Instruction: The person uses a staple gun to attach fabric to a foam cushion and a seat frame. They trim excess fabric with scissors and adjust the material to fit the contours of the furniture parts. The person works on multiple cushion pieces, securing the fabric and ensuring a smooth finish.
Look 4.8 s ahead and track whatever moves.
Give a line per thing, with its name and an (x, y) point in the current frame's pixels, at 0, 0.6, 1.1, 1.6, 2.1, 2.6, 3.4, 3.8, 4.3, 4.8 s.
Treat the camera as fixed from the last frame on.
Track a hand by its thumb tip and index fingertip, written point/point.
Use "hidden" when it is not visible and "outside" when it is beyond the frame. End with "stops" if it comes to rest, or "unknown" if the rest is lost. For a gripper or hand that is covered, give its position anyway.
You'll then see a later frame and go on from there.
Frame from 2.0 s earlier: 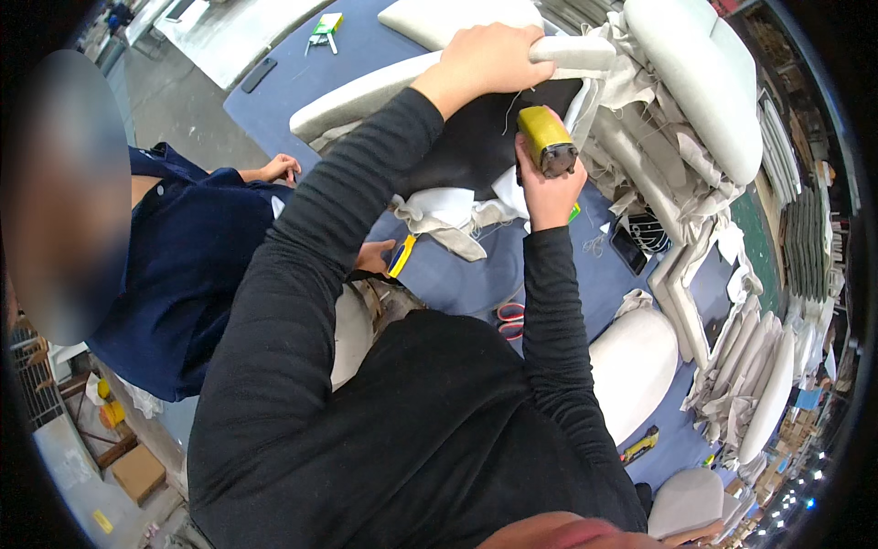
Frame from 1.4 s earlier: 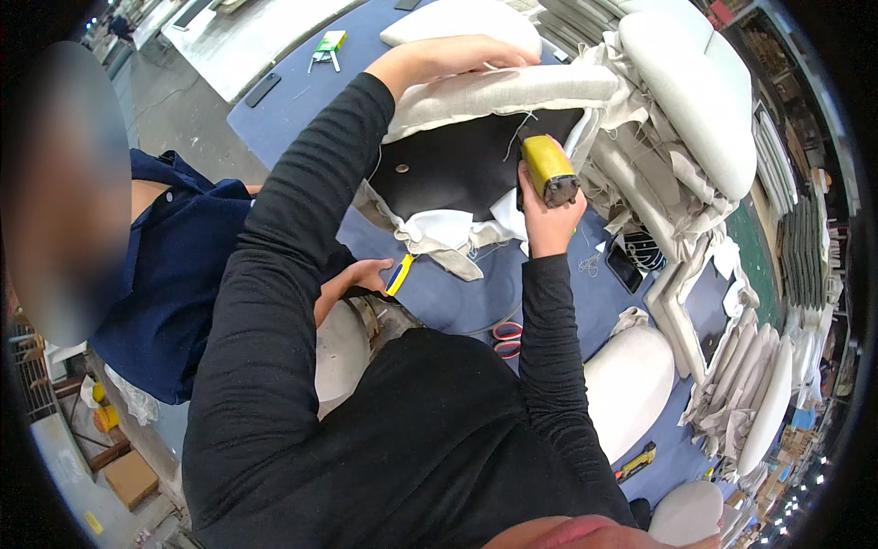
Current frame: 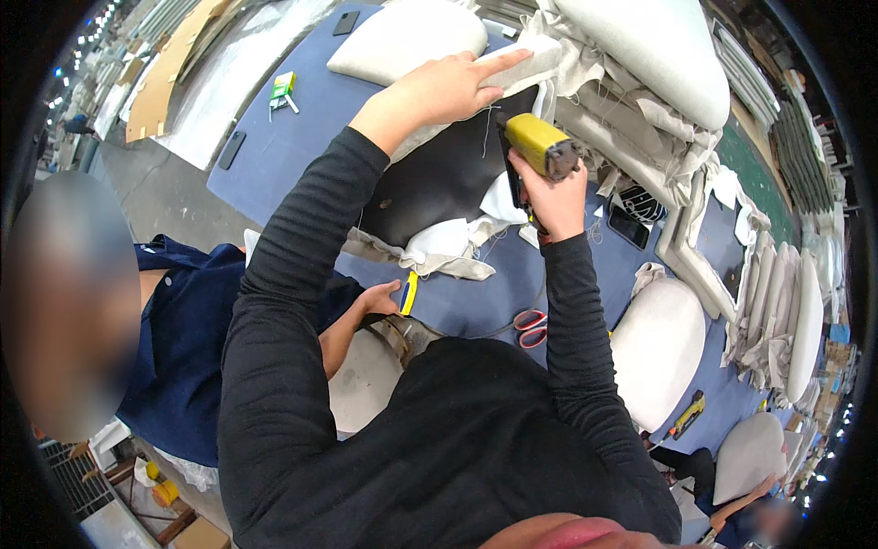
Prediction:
yellow pneumatic staple gun: (538, 147) (551, 135) (553, 128) (540, 134) (520, 137) (527, 136) (494, 161) (460, 184) (437, 181) (437, 183)
cream seat cushion with black backing: (453, 158) (462, 162) (447, 165) (442, 169) (438, 159) (437, 166) (432, 163) (424, 169) (425, 156) (430, 163)
left hand: (497, 91)/(527, 53) (502, 110)/(541, 60) (493, 100)/(522, 62) (482, 109)/(525, 61) (445, 76)/(454, 58) (463, 113)/(498, 66) (417, 83)/(423, 103) (417, 86)/(414, 106) (409, 86)/(409, 96) (423, 100)/(436, 69)
right hand: (509, 154)/(521, 145) (528, 136)/(535, 123) (526, 137)/(532, 128) (514, 143)/(521, 131) (495, 144)/(505, 131) (498, 145)/(505, 135) (470, 172)/(479, 142) (441, 196)/(447, 145) (429, 202)/(429, 141) (427, 203)/(430, 145)

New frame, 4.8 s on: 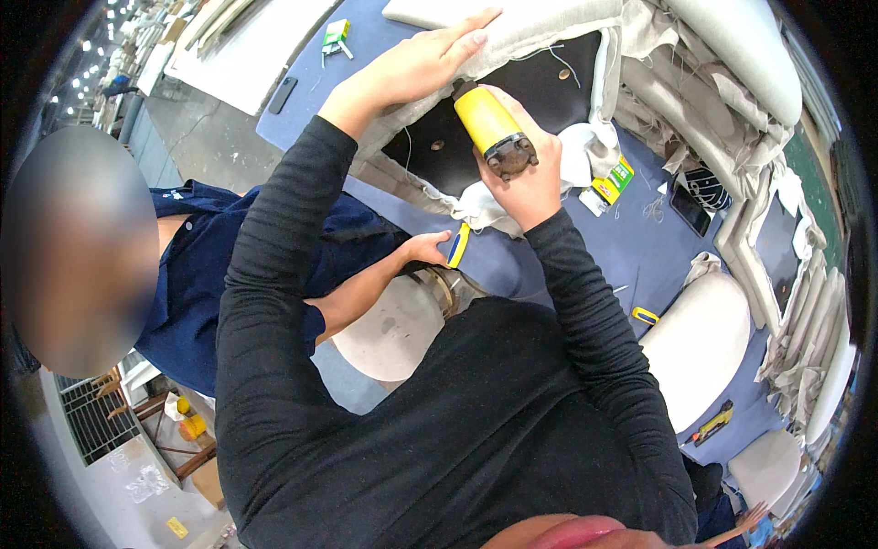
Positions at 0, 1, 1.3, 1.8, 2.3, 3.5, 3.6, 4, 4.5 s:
yellow pneumatic staple gun: (492, 130) (549, 109) (543, 115) (503, 140) (536, 129) (458, 153) (457, 152) (496, 133) (504, 121)
cream seat cushion with black backing: (487, 110) (485, 117) (487, 120) (490, 111) (480, 124) (468, 110) (469, 109) (469, 121) (466, 118)
left hand: (480, 43)/(494, 13) (490, 81)/(525, 26) (480, 86)/(529, 29) (446, 44)/(444, 68) (458, 56)/(456, 44) (435, 63)/(447, 30) (442, 71)/(450, 31) (454, 90)/(464, 37) (444, 98)/(468, 37)
right hand: (481, 152)/(486, 90) (520, 114)/(531, 97) (522, 127)/(532, 93) (483, 153)/(491, 104) (506, 139)/(521, 99) (451, 168)/(444, 115) (449, 168)/(443, 116) (470, 146)/(479, 107) (481, 137)/(490, 98)

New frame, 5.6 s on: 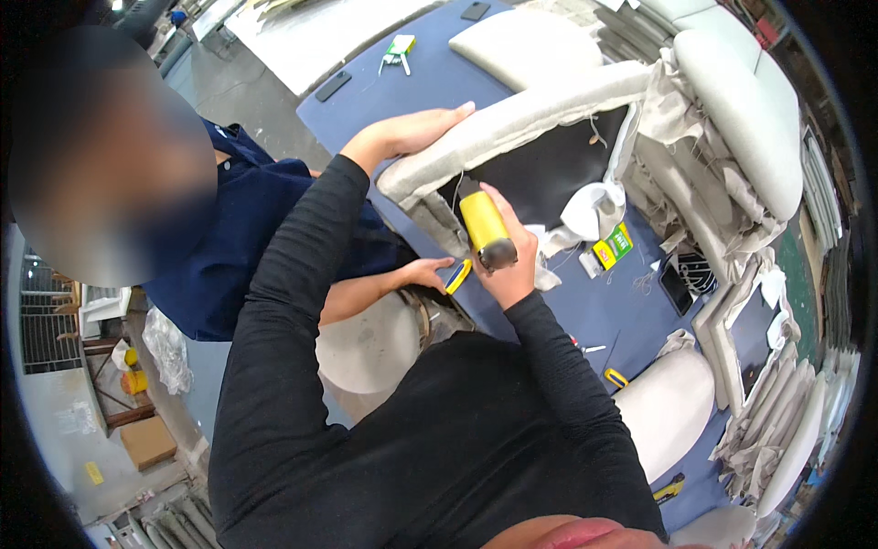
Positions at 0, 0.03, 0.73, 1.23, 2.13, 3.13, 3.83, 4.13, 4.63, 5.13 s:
yellow pneumatic staple gun: (486, 226) (486, 227) (542, 208) (532, 203) (512, 214) (480, 234) (536, 189) (536, 188) (512, 197) (461, 246)
left hand: (476, 106)/(477, 126) (479, 106)/(483, 123) (491, 157)/(517, 113) (481, 161)/(520, 116) (475, 160)/(517, 113) (484, 120)/(496, 99) (484, 153)/(513, 110) (483, 154)/(517, 111) (464, 174)/(510, 116) (445, 144)/(456, 118)
right hand: (478, 233)/(489, 181) (476, 237)/(485, 186) (512, 211)/(531, 174) (504, 213)/(525, 167) (490, 214)/(504, 177) (472, 242)/(481, 187) (511, 196)/(526, 167) (511, 195)/(525, 163) (491, 211)/(503, 172) (436, 261)/(457, 204)

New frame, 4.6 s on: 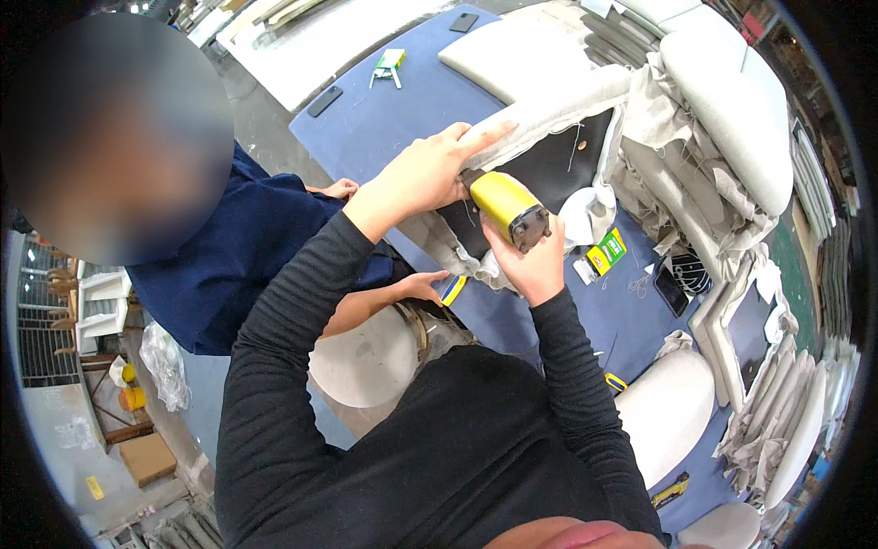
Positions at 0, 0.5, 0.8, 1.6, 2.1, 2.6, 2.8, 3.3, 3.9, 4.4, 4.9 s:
yellow pneumatic staple gun: (508, 207) (458, 256) (476, 247) (487, 239) (529, 258) (576, 321) (567, 314) stops
cream seat cushion with black backing: (508, 166) (502, 172) (503, 180) (520, 168) (512, 173) (541, 188) (559, 216) (551, 248) (501, 214) (500, 212) (515, 217)
left hand: (459, 185)/(503, 126) (440, 155)/(450, 130) (445, 182)/(465, 142) (443, 201)/(488, 147) (450, 224)/(488, 151) (470, 254)/(524, 180) (468, 289)/(496, 210) (419, 213)/(452, 183) (412, 194)/(435, 199) (417, 162)/(415, 159) (452, 211)/(451, 227)
right hand: (487, 221)/(498, 182) (433, 273)/(453, 215) (463, 261)/(469, 218) (471, 253)/(478, 204) (517, 274)/(525, 226) (584, 322)/(591, 297) (649, 245)/(651, 232) (641, 268)/(624, 257) (585, 245)/(608, 239) (582, 242)/(606, 243) (594, 177)/(596, 187)

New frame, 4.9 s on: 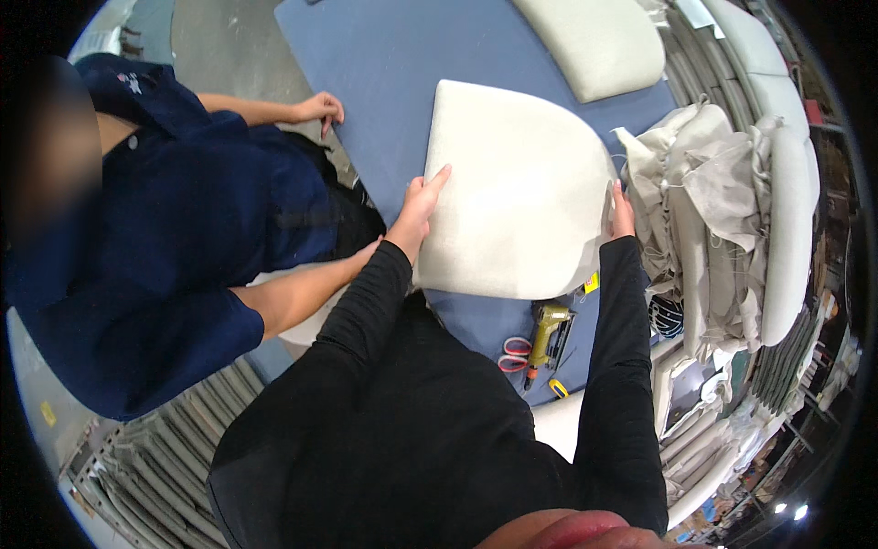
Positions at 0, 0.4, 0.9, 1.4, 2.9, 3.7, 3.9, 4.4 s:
cream seat cushion with black backing: (516, 191) (524, 131) (498, 134) (513, 110) (531, 138) (516, 123) (515, 124) (528, 141)
left hand: (448, 168)/(439, 180) (532, 29)/(487, 1) (428, 70)/(398, 64) (385, 67)/(389, 72) (532, 34)/(586, 27) (617, 210)/(660, 195) (648, 206)/(675, 189) (597, 56)/(594, 47)
right hand: (617, 181)/(610, 186) (550, 241)/(545, 234) (564, 208)/(573, 207) (606, 186)/(608, 179) (603, 189)/(633, 176) (599, 193)/(636, 177) (593, 191)/(631, 175) (589, 205)/(629, 189)

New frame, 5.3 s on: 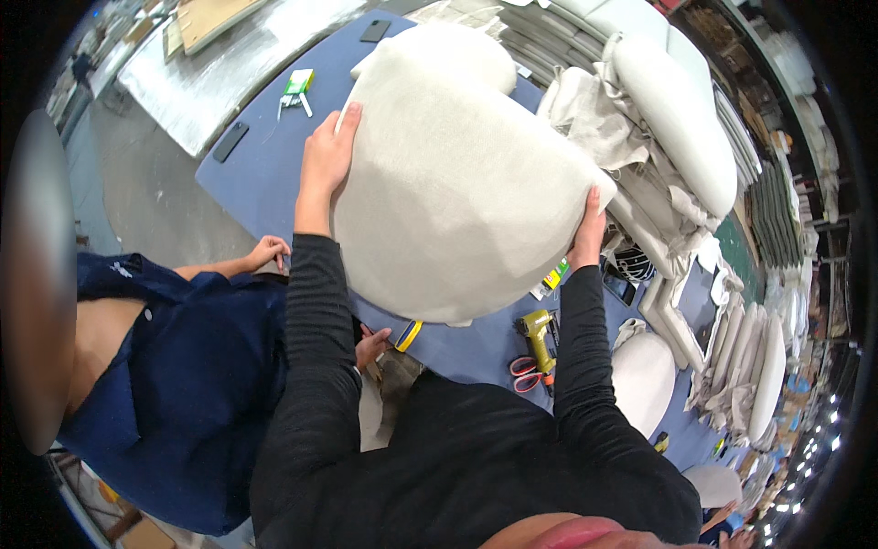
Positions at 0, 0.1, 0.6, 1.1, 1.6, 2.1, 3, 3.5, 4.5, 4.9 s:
cream seat cushion with black backing: (460, 189) (477, 198) (489, 214) (406, 149) (383, 193) stops
round tan stool: hidden hidden hidden hidden hidden hidden (484, 502) (496, 519) hidden hidden
left hand: (355, 105)/(348, 130) (360, 108)/(355, 135) (376, 115)/(370, 142) (313, 62)/(304, 57) (480, 298)/(477, 294) (463, 300)/(465, 292) (568, 386)/(577, 375) (580, 392)/(575, 353) (544, 405)/(538, 386) (557, 394)/(556, 376)
right hand: (595, 187)/(582, 183) (613, 185)/(598, 182) (620, 211)/(608, 205) (553, 157)/(547, 158) (545, 374)/(544, 376) (508, 392)/(510, 387) (475, 515)/(473, 513) (488, 494)/(488, 490) (628, 396)/(645, 384) (617, 395)/(639, 386)

